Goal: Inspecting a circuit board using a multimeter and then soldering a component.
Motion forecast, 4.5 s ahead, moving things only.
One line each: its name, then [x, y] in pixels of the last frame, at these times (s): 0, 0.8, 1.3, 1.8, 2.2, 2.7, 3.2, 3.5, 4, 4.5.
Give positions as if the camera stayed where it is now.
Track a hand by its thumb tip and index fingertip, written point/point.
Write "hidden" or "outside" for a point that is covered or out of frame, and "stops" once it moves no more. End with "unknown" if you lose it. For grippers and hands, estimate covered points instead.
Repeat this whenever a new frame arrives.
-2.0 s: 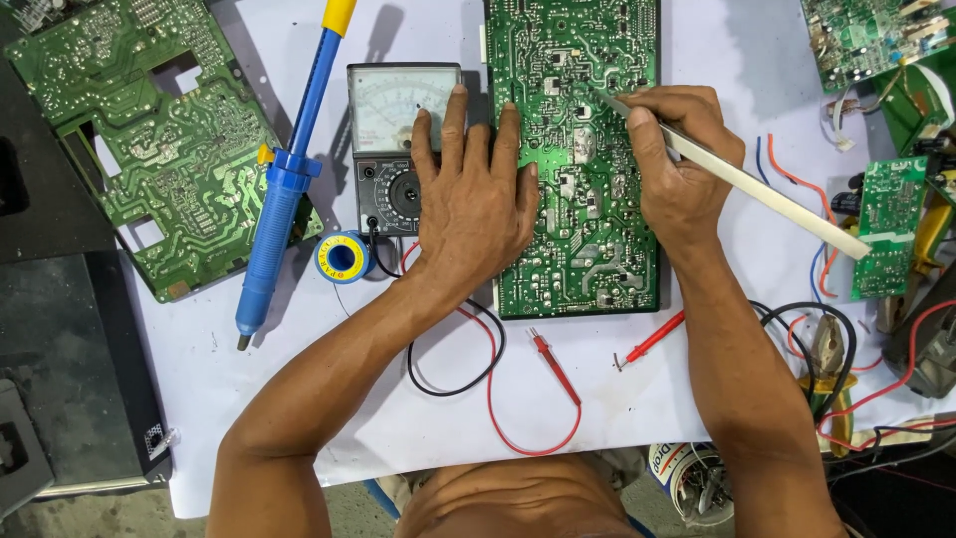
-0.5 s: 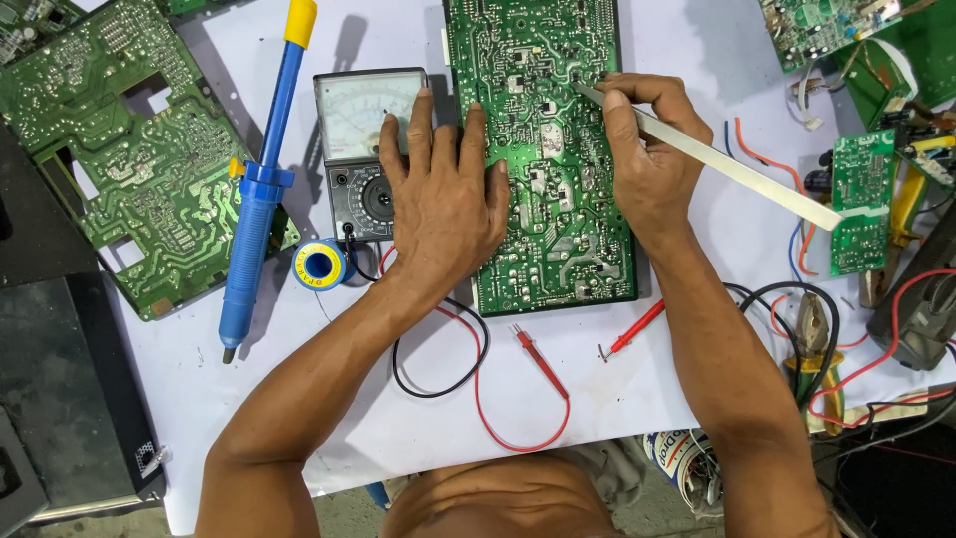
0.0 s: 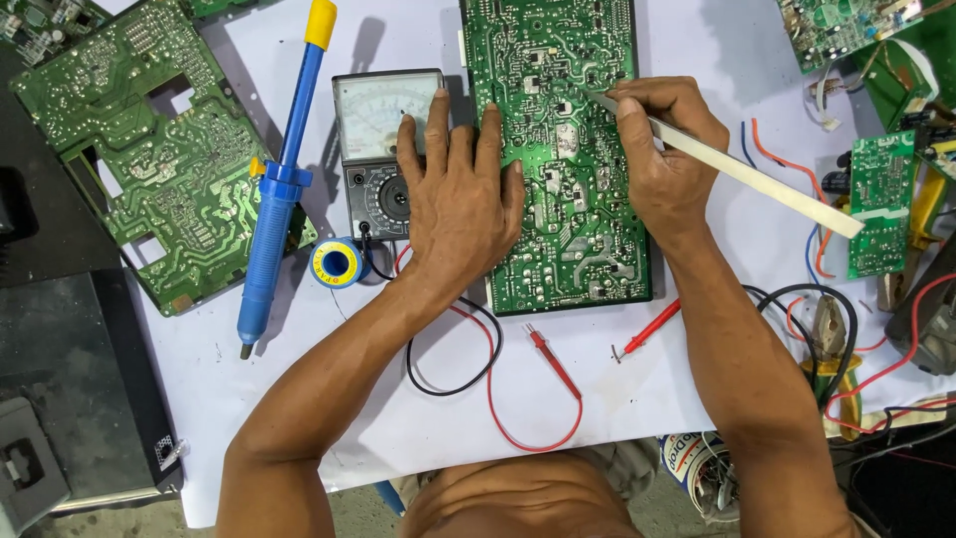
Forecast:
long metal tweezers: [726, 163] [743, 154] [737, 155] [735, 157] [712, 172] [733, 164] [725, 170] [764, 158] [781, 147] [736, 168]
right hand: [629, 102]/[621, 97] [643, 92]/[640, 91] [638, 95]/[633, 91] [643, 94]/[636, 87] [627, 99]/[625, 100] [644, 93]/[638, 91] [639, 96]/[635, 98] [657, 102]/[650, 108] [671, 91]/[660, 98] [646, 90]/[642, 99]

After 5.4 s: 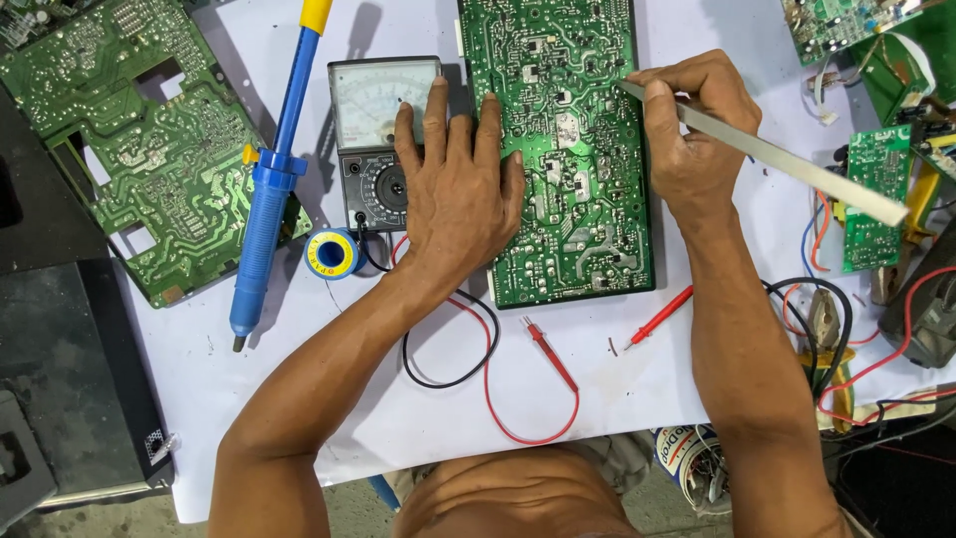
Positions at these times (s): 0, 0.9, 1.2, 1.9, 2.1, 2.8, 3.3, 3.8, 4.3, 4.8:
long metal tweezers: [762, 149] [721, 167] [744, 155] [729, 150] [742, 143] [718, 145] [740, 129] [725, 140] [704, 120] [720, 115]
right hand: [658, 80]/[657, 92] [642, 87]/[641, 94] [638, 87]/[643, 94] [630, 83]/[633, 73] [646, 77]/[641, 71] [639, 70]/[640, 57] [648, 61]/[640, 60] [634, 71]/[629, 65] [593, 73]/[596, 54] [607, 66]/[604, 55]

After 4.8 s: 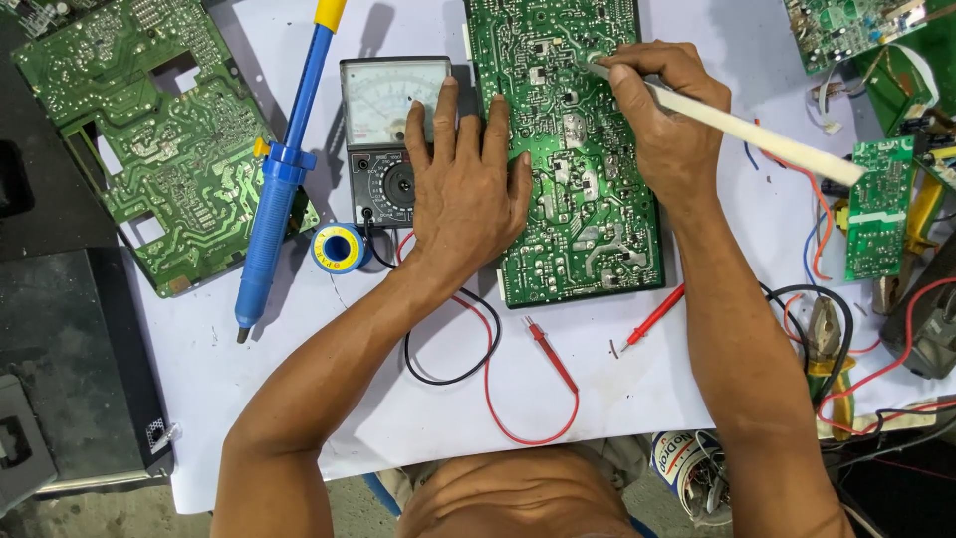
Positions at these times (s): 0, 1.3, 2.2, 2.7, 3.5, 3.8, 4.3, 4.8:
long metal tweezers: [723, 121] [701, 133] [705, 132] [704, 134] [720, 148] [723, 148] stops
right hand: [613, 71]/[610, 60] [594, 91]/[589, 75] [580, 97]/[580, 80] [593, 97]/[591, 85] [599, 111]/[594, 107] [604, 109]/[596, 105] [607, 111]/[596, 111] [608, 112]/[598, 114]

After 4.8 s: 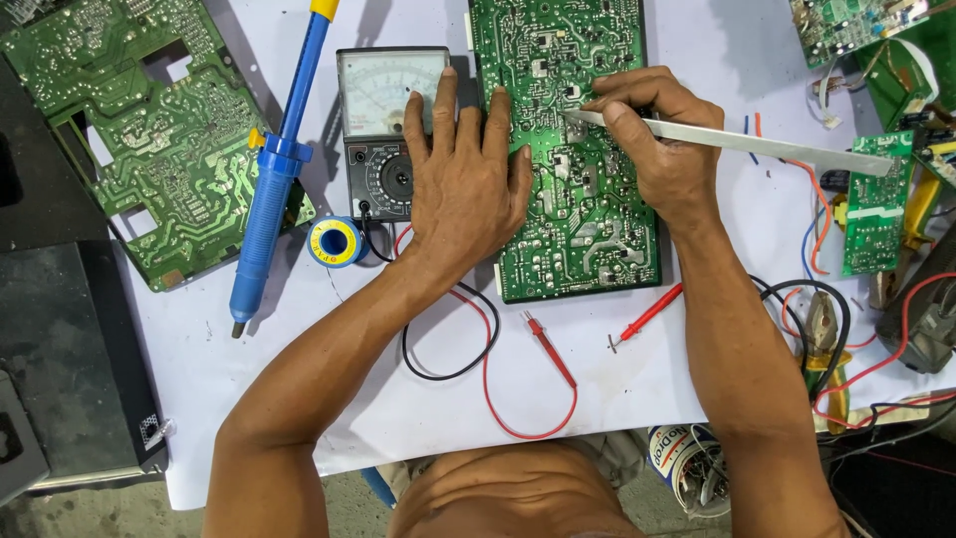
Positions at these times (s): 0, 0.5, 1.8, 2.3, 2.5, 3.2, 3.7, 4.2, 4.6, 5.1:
long metal tweezers: [730, 140] [738, 137] [724, 130] [711, 134] [708, 135] [720, 138] [693, 139] [684, 150] [683, 153] [639, 155]
left hand: [527, 147]/[502, 89] [527, 147]/[502, 89] [526, 147]/[501, 91] [527, 146]/[501, 91] [526, 145]/[501, 90] [527, 148]/[502, 90] [527, 147]/[502, 90] [528, 147]/[501, 90] [529, 148]/[502, 90] [527, 245]/[505, 140]
right hand: [609, 104]/[599, 106] [614, 108]/[603, 112] [593, 110]/[586, 104] [591, 108]/[584, 99] [588, 111]/[581, 102] [601, 105]/[590, 106] [578, 123]/[577, 98] [565, 143]/[568, 108] [567, 139]/[568, 107] [519, 146]/[511, 128]

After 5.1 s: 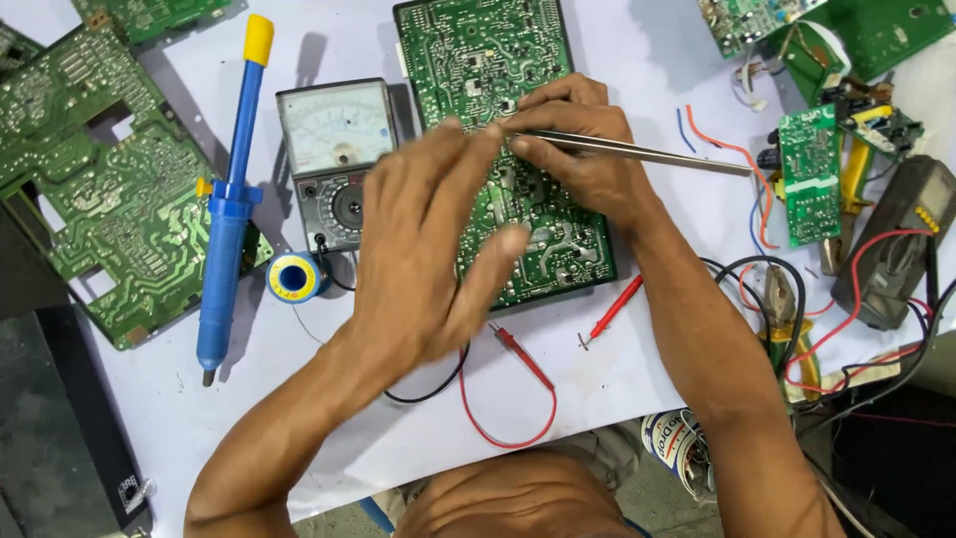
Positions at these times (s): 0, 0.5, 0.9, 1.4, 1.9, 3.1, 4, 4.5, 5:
long metal tweezers: [627, 149] [617, 146] [658, 146] [666, 145] [662, 138] [686, 141] stops
left hand: [516, 237]/[492, 134] outside/[633, 394] [618, 271]/[590, 262] [590, 257]/[596, 258] [594, 262]/[595, 259] [523, 160]/[497, 111] stops
right hand: [509, 143]/[501, 126] [512, 140]/[506, 113] [546, 131]/[543, 107] [556, 136]/[550, 109] [554, 139]/[545, 113] [571, 111]/[576, 90] [571, 102]/[573, 87] [572, 103]/[573, 90] [569, 114]/[569, 95]

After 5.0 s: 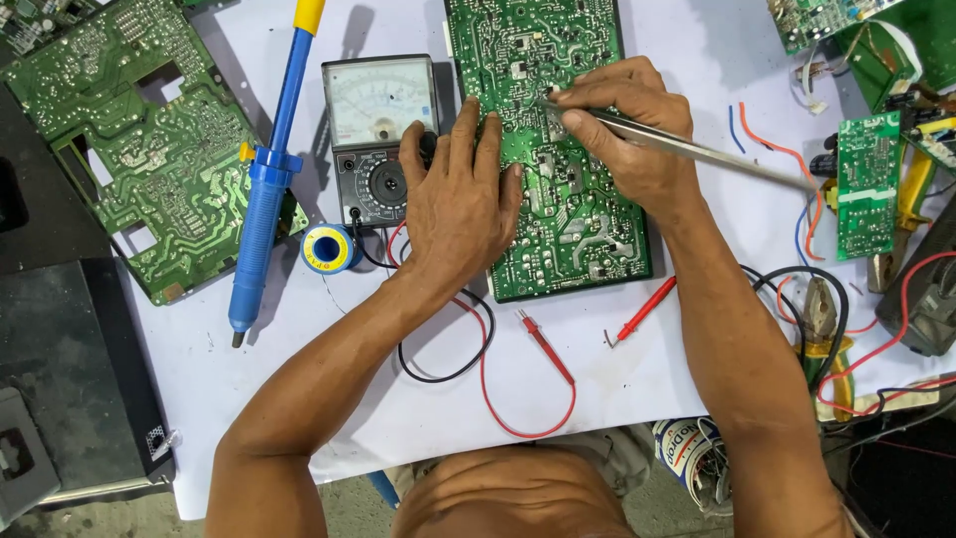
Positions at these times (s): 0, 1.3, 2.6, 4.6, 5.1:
long metal tweezers: [681, 143] [679, 145] [687, 124] hidden hidden
left hand: [518, 163]/[494, 116] [518, 163]/[493, 114] [520, 167]/[497, 119] [506, 159]/[484, 109] [513, 163]/[470, 102]
right hand: [560, 116]/[560, 98] [570, 100]/[571, 83] [568, 88]/[564, 65] [937, 49]/[896, 44] [665, 74]/[689, 72]

